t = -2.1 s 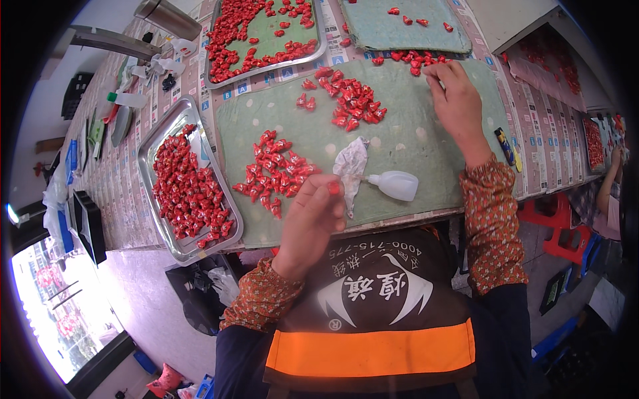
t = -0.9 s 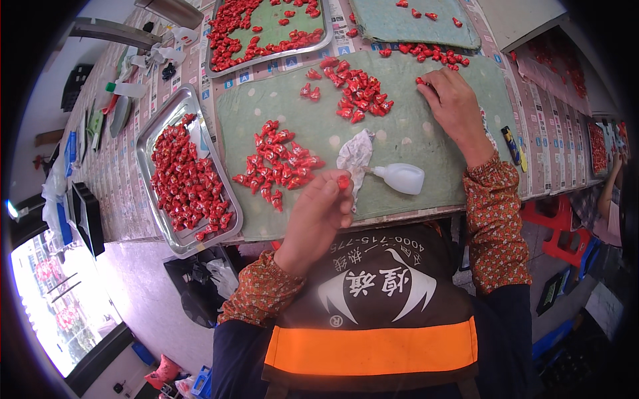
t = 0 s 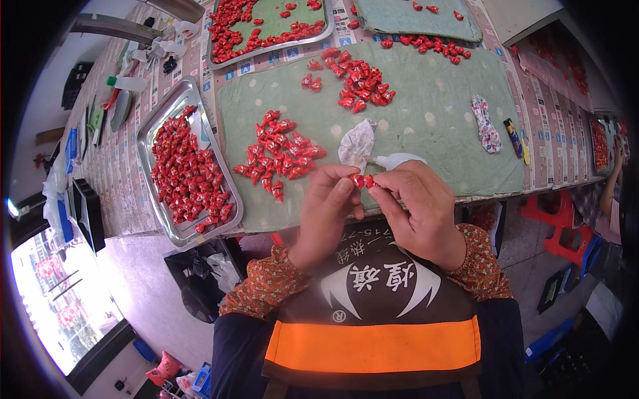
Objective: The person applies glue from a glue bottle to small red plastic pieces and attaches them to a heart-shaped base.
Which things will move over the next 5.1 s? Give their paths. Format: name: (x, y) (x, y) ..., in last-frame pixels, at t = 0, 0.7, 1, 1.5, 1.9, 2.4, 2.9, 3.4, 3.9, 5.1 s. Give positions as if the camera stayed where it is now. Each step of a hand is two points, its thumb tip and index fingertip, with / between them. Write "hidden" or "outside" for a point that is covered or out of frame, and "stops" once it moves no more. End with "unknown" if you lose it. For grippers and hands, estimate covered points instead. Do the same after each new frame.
red plastic base piece: (357, 181) (360, 190) (358, 188) (364, 195) (365, 206) (367, 210) (363, 209) (364, 216) (365, 215) hidden
small red plastic piece: (369, 182) (367, 191) (366, 189) (370, 197) (371, 208) (372, 212) (369, 211) (371, 217) (371, 216) hidden
left hand: (344, 181)/(352, 172) (352, 193)/(355, 186) (349, 191)/(353, 186) (355, 194)/(357, 187) (357, 205)/(358, 198) (361, 212)/(359, 205) (355, 212)/(360, 201) (356, 220)/(365, 206) (359, 221)/(367, 208) (308, 116)/(307, 105)
right hand: (380, 191)/(385, 182) (372, 199)/(379, 197) (375, 197)/(377, 194) (380, 197)/(382, 198) (379, 205)/(383, 206) (380, 209)/(384, 210) (376, 219)/(383, 210) (376, 224)/(382, 217) (376, 222)/(384, 216) (402, 190)/(405, 183)

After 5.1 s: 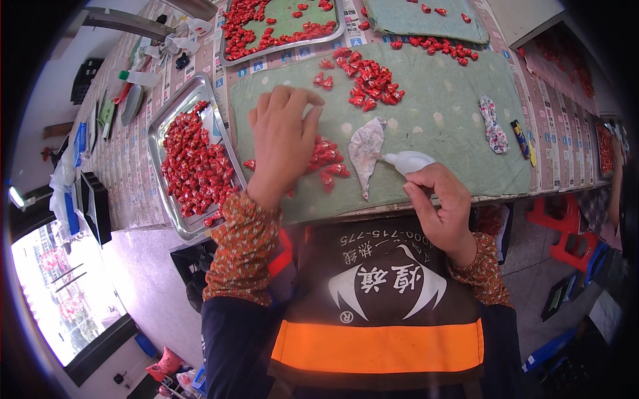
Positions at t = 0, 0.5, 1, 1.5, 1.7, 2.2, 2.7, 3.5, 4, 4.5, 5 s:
white glue bottle: (410, 162) (405, 166) (420, 167) (427, 196) (430, 206) (420, 213) (416, 213) (415, 211) (415, 212) (417, 220) (420, 214)
red plastic base piece: hidden hidden (347, 132) (360, 164) (357, 169) (359, 178) (362, 181) (364, 184) (360, 182) stops
left hand: (318, 114)/(317, 103) (326, 87)/(324, 79) (336, 123)/(352, 114) (344, 161)/(362, 156) (339, 164)/(358, 167) (344, 170)/(361, 179) (346, 173)/(363, 181) (349, 180)/(364, 181) (345, 180)/(356, 178) (346, 182)/(355, 173) (343, 181)/(355, 173)
right hand: (409, 187)/(412, 180) (408, 181)/(403, 151) (413, 178)/(415, 145) (413, 206)/(421, 174) (412, 212)/(422, 183) (401, 218)/(410, 194) (399, 217)/(408, 194) (399, 213)/(407, 192) (399, 215)/(407, 194) (398, 221)/(406, 199) (401, 217)/(410, 194)

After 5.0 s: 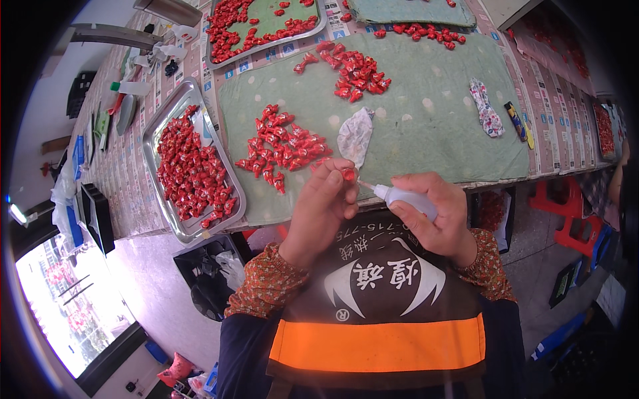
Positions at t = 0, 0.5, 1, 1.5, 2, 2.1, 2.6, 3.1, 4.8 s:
white glue bottle: (409, 201) (396, 159) (392, 154) stops
red plastic base piece: (348, 175) (336, 165) (341, 164) (340, 161) (355, 161) (360, 164) (362, 178) (363, 182) (366, 201)
small red plastic piece: (379, 34) (379, 34) (379, 34) (383, 76) (385, 142) (376, 157) (364, 177) (367, 183) (369, 201)
left hand: (334, 173)/(347, 165) (320, 162)/(337, 161) (323, 161)/(340, 161) (323, 158)/(341, 156) (337, 158)/(357, 160) (342, 160)/(361, 163) (350, 175)/(358, 176) (355, 183)/(358, 183) (361, 206)/(362, 196)
right hand: (395, 207)/(403, 182) (390, 168)/(398, 147) (405, 65)/(408, 60) (400, 43)/(401, 38) (401, 152)/(398, 140) (392, 168)/(391, 154) (377, 187)/(380, 178) (377, 190)/(381, 185) (376, 203)/(382, 199)

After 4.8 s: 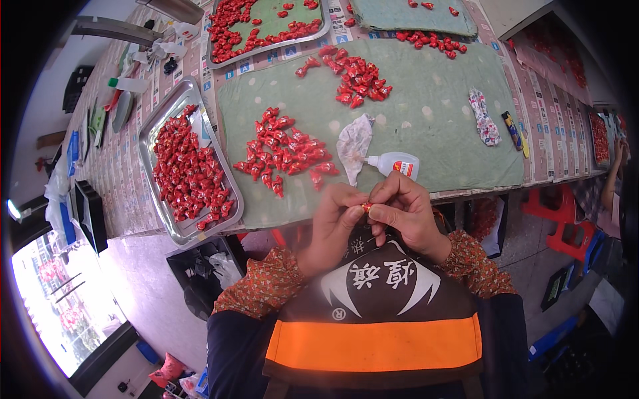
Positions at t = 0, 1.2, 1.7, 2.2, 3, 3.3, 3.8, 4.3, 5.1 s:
white glue bottle: (397, 166) (397, 166) (397, 166) (393, 163) (415, 165) (421, 177) (419, 208) (412, 211) (409, 207)
red plastic base piece: (364, 206) (330, 152) hidden hidden hidden hidden hidden hidden hidden
small red plastic piece: (369, 207) (338, 155) hidden hidden hidden hidden hidden hidden hidden
red plastic base piece: hidden hidden hidden hidden (333, 120) (343, 151) (352, 172) (354, 179) (357, 182)
left hand: (359, 212)/(361, 202) (331, 153)/(328, 144) (319, 65)/(318, 58) (318, 60)/(315, 53) (318, 117)/(340, 108) (323, 142)/(349, 143) (335, 163)/(354, 166) (339, 172)/(357, 174) (343, 177)/(361, 177)
right hand: (375, 209)/(380, 205) (399, 176)/(394, 177) (414, 173)/(418, 166) (403, 177)/(401, 152) (417, 169)/(410, 144) (412, 186)/(410, 156) (400, 209)/(412, 184) (395, 210)/(405, 190) unknown

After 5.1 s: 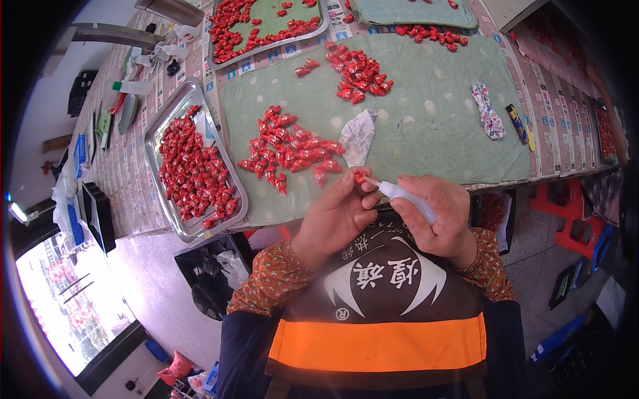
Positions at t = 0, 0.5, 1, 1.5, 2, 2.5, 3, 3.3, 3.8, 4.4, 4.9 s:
white glue bottle: (410, 201) (409, 199) (410, 202) (411, 204) (425, 186) (392, 165) (397, 164) stops
red plastic base piece: (359, 178) (359, 176) (355, 174) (357, 176) (354, 175) (348, 172) (353, 169) (352, 168) (367, 161) (368, 171) (370, 182)
small red plastic piece: hidden hidden hidden hidden hidden hidden hidden (459, 48) (413, 134) (375, 172) (377, 183)
left hand: (345, 173)/(363, 173) (344, 174)/(360, 174) (340, 174)/(354, 168) (342, 177)/(353, 164) (340, 174)/(351, 166) (330, 170)/(348, 163) (335, 164)/(352, 159) (336, 163)/(351, 159) (350, 156)/(369, 159) (355, 168)/(367, 168) (363, 182)/(366, 183)

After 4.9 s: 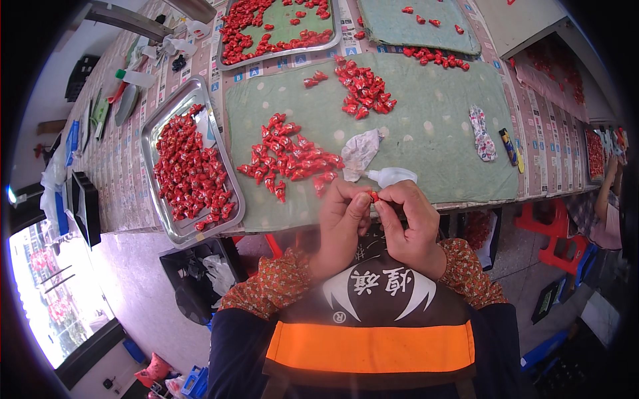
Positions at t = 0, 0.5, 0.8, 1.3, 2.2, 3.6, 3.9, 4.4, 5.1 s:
red plastic base piece: (369, 196) (371, 212) (370, 224) (368, 242) (362, 242) (297, 190) hidden hidden hidden
small red plastic piece: (375, 197) (377, 213) (375, 225) (373, 243) (366, 242) (305, 189) hidden hidden hidden
left hand: (362, 195)/(364, 196) (360, 211)/(363, 203) (362, 227)/(365, 218) (362, 246)/(367, 236) (355, 246)/(361, 237) (299, 195)/(295, 187) (289, 190)/(283, 178) (297, 192)/(293, 180) (308, 200)/(305, 184)
right hand: (380, 205)/(385, 199) (383, 213)/(384, 207) (379, 227)/(384, 218) (377, 244)/(383, 236) (369, 244)/(375, 236) (346, 198)/(339, 187) (417, 99)/(417, 85) (381, 26)/outside (250, 33)/(239, 5)

